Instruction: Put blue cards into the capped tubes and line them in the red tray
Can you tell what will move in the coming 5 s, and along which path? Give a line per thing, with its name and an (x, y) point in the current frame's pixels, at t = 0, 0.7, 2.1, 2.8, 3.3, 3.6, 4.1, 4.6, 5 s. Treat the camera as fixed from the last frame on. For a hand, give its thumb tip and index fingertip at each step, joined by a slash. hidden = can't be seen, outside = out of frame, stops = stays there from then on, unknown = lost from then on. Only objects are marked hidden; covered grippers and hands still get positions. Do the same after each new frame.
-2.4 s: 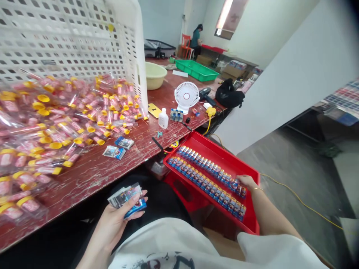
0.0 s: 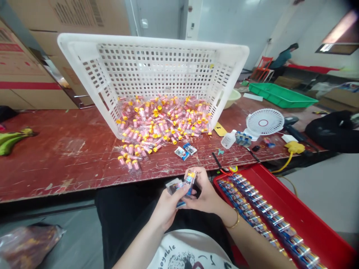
stack of blue cards: (176, 190) (187, 195) (175, 188) (178, 192) (176, 189) (176, 190) (180, 191) stops
yellow-capped pink tube: (190, 182) (213, 179) hidden hidden hidden hidden hidden hidden hidden
yellow-capped pink tube: hidden hidden (200, 134) (195, 168) (196, 168) (186, 176) (197, 170) (197, 178) (197, 176)
left hand: (188, 184)/(191, 185) (195, 187)/(198, 185) (184, 184)/(183, 183) (188, 190)/(184, 187) (188, 188)/(184, 186) (187, 187)/(184, 187) (190, 192)/(186, 188) (187, 187)/(185, 186) (193, 195)/(189, 190)
right hand: (182, 201)/(190, 177) (223, 174)/(223, 174) (197, 136)/(199, 133) (195, 175)/(201, 158) (194, 176)/(200, 163) (188, 181)/(189, 170) (195, 172)/(199, 168) (187, 185)/(191, 176) (186, 182)/(189, 178)

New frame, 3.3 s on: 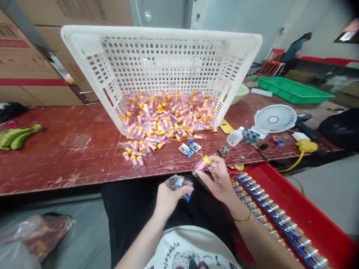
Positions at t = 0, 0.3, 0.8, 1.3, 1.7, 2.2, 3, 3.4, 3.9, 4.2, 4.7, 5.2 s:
stack of blue cards: (181, 186) (181, 187) (185, 188) (184, 187) (184, 188) (184, 187) (183, 188) (183, 185) (183, 184) (197, 190) (209, 192) (198, 186)
yellow-capped pink tube: (201, 166) (191, 173) (203, 168) (203, 175) (202, 174) (206, 164) (191, 181) (196, 183) (197, 181) (233, 181) outside hidden
left hand: (193, 186)/(189, 184) (192, 185)/(188, 184) (195, 189)/(190, 185) (192, 185)/(189, 184) (198, 193)/(193, 187) (198, 193)/(193, 187) (194, 180)/(196, 180) (198, 185)/(199, 182) (202, 185)/(200, 182) (204, 184)/(206, 181) (221, 193)/(217, 184) (210, 187)/(205, 183)
right hand: (200, 173)/(206, 161) (193, 178)/(194, 167) (200, 170)/(204, 166) (192, 183)/(196, 174) (191, 179)/(194, 175) (203, 157)/(206, 155) (191, 186)/(194, 173) (191, 199)/(197, 177) (196, 194)/(199, 177) (243, 177)/(240, 176) outside (259, 186)/(257, 184)

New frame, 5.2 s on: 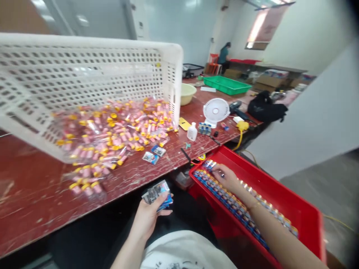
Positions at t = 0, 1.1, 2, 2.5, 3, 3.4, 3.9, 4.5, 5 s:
stack of blue cards: (159, 196) (145, 199) (144, 201) (142, 200) (142, 201) (151, 200) (170, 197) (176, 198) (155, 213)
yellow-capped pink tube: hidden (160, 162) (144, 186) (153, 196) (155, 195) (161, 192) (230, 212) (294, 230) hidden
left hand: (169, 192)/(167, 190) (156, 197)/(157, 193) (158, 201)/(157, 197) (151, 191)/(158, 192) (155, 195)/(158, 192) (157, 191)/(163, 189) (182, 195)/(180, 189) (183, 195)/(186, 184) (161, 200)/(161, 201)
right hand: (216, 171)/(214, 170) (167, 162)/(169, 149) (151, 187)/(153, 178) (152, 214)/(153, 185) (155, 211)/(157, 186) (168, 186)/(170, 183) unknown

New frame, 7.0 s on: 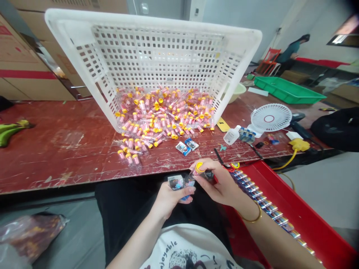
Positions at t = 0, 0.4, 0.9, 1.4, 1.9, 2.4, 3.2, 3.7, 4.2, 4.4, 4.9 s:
stack of blue cards: (181, 186) (183, 188) (182, 187) (182, 187) (182, 187) (184, 189) (186, 188) (182, 185) (186, 184) (186, 185) (194, 187)
yellow-capped pink tube: (196, 171) (195, 170) (198, 171) (196, 174) (206, 175) (202, 179) (200, 169) (192, 184) (201, 185) (201, 186) (234, 176)
left hand: (196, 188)/(191, 185) (196, 188)/(193, 187) (197, 190)/(193, 186) (196, 188)/(192, 187) (195, 186)/(191, 183) (197, 194)/(193, 187) (201, 194)/(195, 189) (196, 179)/(198, 179) (201, 184)/(201, 183) (203, 184)/(202, 183) (204, 181)/(205, 182)
right hand: (198, 179)/(199, 172) (197, 171)/(201, 164) (201, 180)/(200, 174) (197, 181)/(199, 174) (201, 177)/(208, 174) (194, 184)/(201, 181) (200, 165)/(205, 163) (191, 198)/(193, 175) (195, 201)/(200, 178) (196, 202)/(201, 179) (242, 172)/(241, 173)

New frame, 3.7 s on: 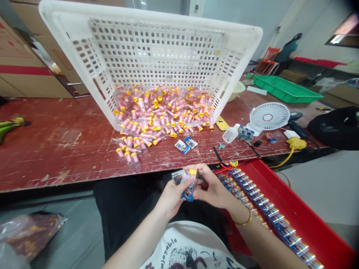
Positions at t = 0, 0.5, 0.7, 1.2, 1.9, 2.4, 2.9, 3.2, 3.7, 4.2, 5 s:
stack of blue cards: (182, 183) (186, 182) (186, 183) (193, 185) (194, 182) (180, 180) (180, 181) (180, 182) (181, 182) (181, 180) (186, 184)
yellow-capped pink tube: (191, 182) (200, 183) (200, 183) (233, 174) (244, 171) hidden hidden hidden hidden hidden hidden
yellow-capped pink tube: hidden hidden hidden hidden hidden (193, 130) (201, 158) (200, 165) (198, 170) (196, 179) (226, 169)
left hand: (195, 177)/(197, 177) (200, 182)/(200, 181) (202, 182)/(201, 181) (203, 179)/(204, 180) (205, 179)/(201, 176) (188, 176)/(189, 177) (194, 184)/(187, 182) (196, 185)/(188, 184) (196, 185)/(191, 183) (195, 177)/(198, 179) (194, 179)/(198, 178)
right hand: (190, 196)/(192, 173) (195, 198)/(199, 176) (195, 200)/(200, 177) (241, 170)/(240, 171) (249, 165)/(252, 164) (194, 126)/(193, 126) (202, 164)/(209, 151) (202, 170)/(206, 161) (199, 170)/(204, 164) (188, 193)/(198, 173) (236, 164)/(235, 165)

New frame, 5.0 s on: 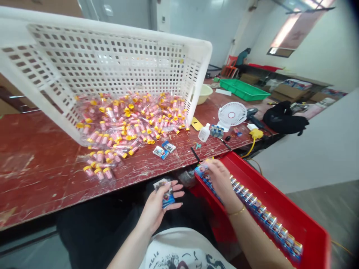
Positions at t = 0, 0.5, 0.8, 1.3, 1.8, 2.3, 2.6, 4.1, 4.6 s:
stack of blue cards: (164, 192) (168, 191) (166, 188) (153, 191) (155, 192) (154, 193) (156, 192) (165, 191) (146, 193)
yellow-capped pink tube: (202, 168) (224, 173) hidden hidden hidden hidden hidden hidden hidden
yellow-capped pink tube: hidden hidden hidden (166, 133) (171, 164) (162, 178) (169, 185) hidden hidden
left hand: (172, 185)/(176, 183) (174, 186)/(177, 180) (174, 186)/(175, 184) (157, 182)/(164, 185) (168, 192)/(165, 191) (166, 187)/(168, 187) (166, 182)/(172, 185) (172, 185)/(176, 184) (152, 185)/(158, 186)
right hand: (209, 162)/(209, 163) (227, 161)/(228, 162) (202, 159)/(204, 156) (166, 137)/(167, 132) (171, 173)/(173, 161) (164, 182)/(165, 172) (162, 204)/(169, 178) unknown

